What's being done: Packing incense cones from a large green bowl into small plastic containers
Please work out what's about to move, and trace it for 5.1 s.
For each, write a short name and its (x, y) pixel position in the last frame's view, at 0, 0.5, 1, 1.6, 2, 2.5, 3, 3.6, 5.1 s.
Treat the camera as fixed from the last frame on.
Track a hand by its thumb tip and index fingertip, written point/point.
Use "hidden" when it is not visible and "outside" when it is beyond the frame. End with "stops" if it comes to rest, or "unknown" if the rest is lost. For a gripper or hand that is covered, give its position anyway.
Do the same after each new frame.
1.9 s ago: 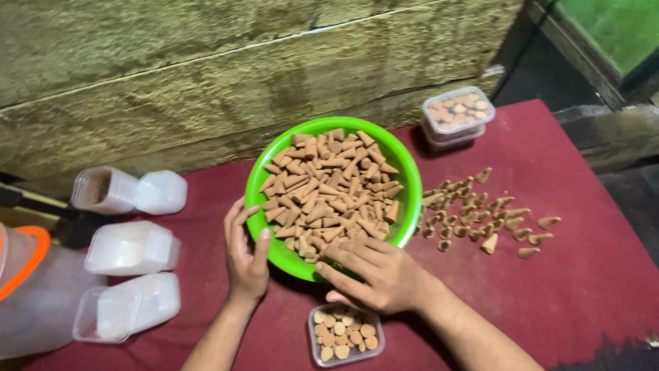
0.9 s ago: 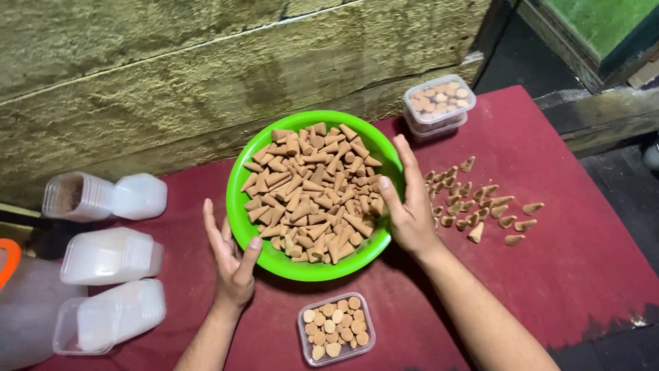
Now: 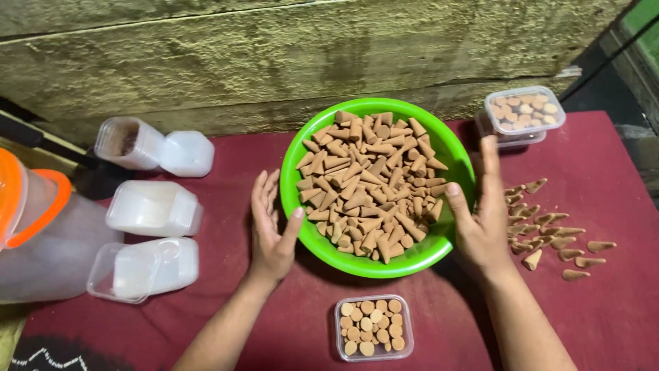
left hand: (303, 211)/(262, 171) (335, 243)/(316, 190) (373, 183)/(363, 133) (381, 188)/(369, 125) (388, 201)/(384, 142) (375, 216)/(381, 180) (382, 194)/(367, 128) (379, 211)/(380, 145) (402, 223)/(405, 149)
right hand: (450, 184)/(489, 134) (448, 185)/(476, 139) (446, 193)/(484, 138) (434, 206)/(507, 129) (443, 202)/(465, 141) (451, 192)/(463, 140) (450, 192)/(460, 145) (448, 196)/(458, 150) (454, 193)/(459, 148)

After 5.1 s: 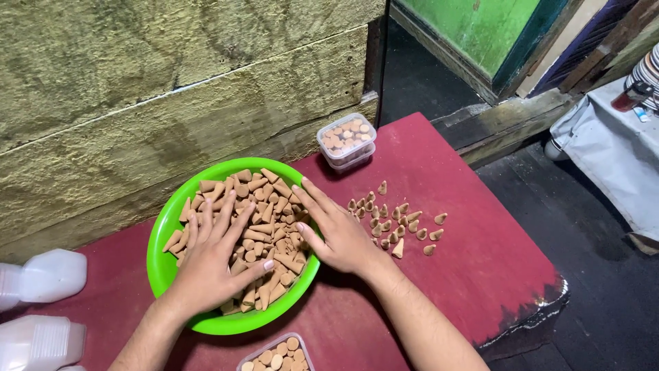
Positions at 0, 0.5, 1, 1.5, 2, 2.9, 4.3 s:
left hand: (272, 265)/(253, 201) (280, 267)/(266, 207) (258, 251)/(260, 209) (257, 240)/(240, 209) (269, 253)/(241, 209) (286, 219)/(282, 215) (286, 220)/(283, 217)

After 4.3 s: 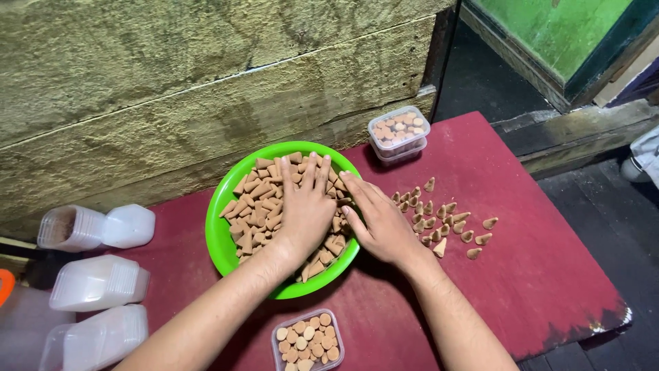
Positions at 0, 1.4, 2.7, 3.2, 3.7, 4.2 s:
left hand: (330, 204)/(327, 201) (332, 200)/(332, 197) (246, 257)/(246, 251) (226, 269)/(233, 242) (217, 270)/(225, 237) (230, 271)/(243, 241)
right hand: (345, 210)/(338, 175) (342, 212)/(336, 177) (306, 254)/(314, 245) (321, 248)/(315, 240) (320, 255)/(318, 246) (322, 244)/(328, 235)

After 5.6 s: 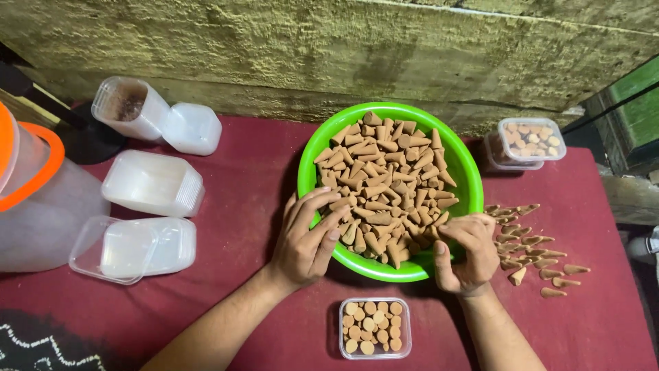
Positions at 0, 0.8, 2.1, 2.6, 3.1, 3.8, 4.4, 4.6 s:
left hand: (334, 229)/(349, 209) (332, 230)/(345, 203) (336, 231)/(347, 205) (338, 233)/(349, 205) (339, 234)/(349, 205) (354, 249)/(355, 218) (386, 302)/(387, 258) (377, 278)/(380, 240)
right hand: (437, 244)/(440, 230) (437, 244)/(438, 229) (438, 242)/(437, 227) (438, 242)/(436, 226) (438, 240)/(432, 230) (427, 245)/(434, 246) (413, 275)/(403, 272) (405, 281)/(395, 268)

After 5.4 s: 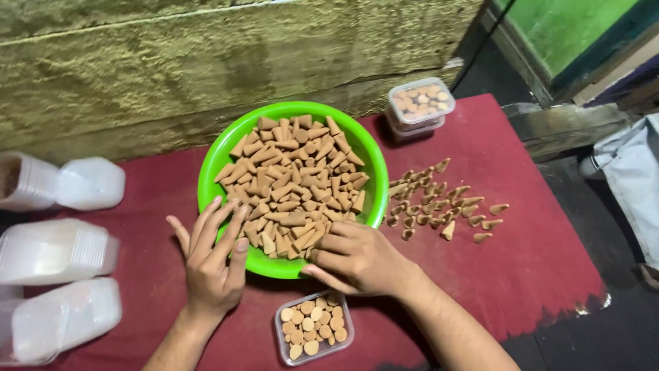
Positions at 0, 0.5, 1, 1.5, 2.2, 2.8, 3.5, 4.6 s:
small clear plastic container of incense cones: (314, 327) (314, 327) (314, 327) (314, 327) (316, 335) (383, 309) stops
pale incense cone: (448, 231) (448, 231) (448, 231) (448, 231) (448, 231) (448, 231) (446, 260) (386, 329)
left hand: (242, 238)/(246, 209) (260, 252)/(271, 232) (264, 260)/(270, 247) (262, 267)/(263, 260) (286, 283)/(279, 248) (291, 286)/(283, 264) (309, 299)/(314, 287) (299, 293)/(310, 281)
right hand: (302, 269)/(321, 266) (307, 254)/(328, 254) (300, 238)/(318, 240) (259, 213)/(259, 196) outside/(328, 308) (453, 306)/(462, 273) (446, 272)/(451, 268) (384, 337)/(388, 332)

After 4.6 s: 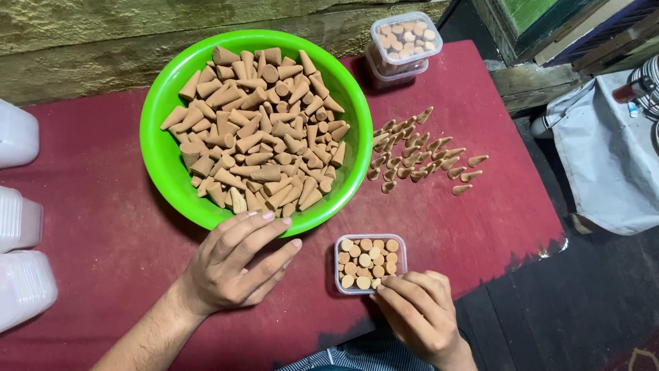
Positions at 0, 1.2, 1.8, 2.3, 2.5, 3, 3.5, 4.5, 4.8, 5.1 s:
small clear plastic container of incense cones: (371, 264) (384, 267) (392, 269) (393, 267) (393, 266) (392, 272) (390, 268) (387, 270) (392, 268) (392, 268)
pale incense cone: (377, 284) (429, 290) (419, 273) (401, 272) (402, 277) (398, 284) (402, 282) (394, 288) stops
left hand: (285, 254)/(298, 240) (404, 303)/(414, 251) (407, 291)/(401, 237) (406, 293)/(402, 233) (406, 293)/(402, 234) (398, 303)/(406, 244) (394, 290)/(410, 254) (380, 299)/(401, 244) (386, 299)/(402, 242) (389, 300)/(387, 256)
right hand: (375, 293)/(380, 288) (432, 299)/(432, 291) (429, 294)/(427, 280) (409, 301)/(400, 279) (406, 299)/(412, 279) (405, 294)/(399, 287) (410, 290)/(404, 280) (402, 295)/(397, 283) (421, 289)/(430, 265) (371, 183)/(363, 164)

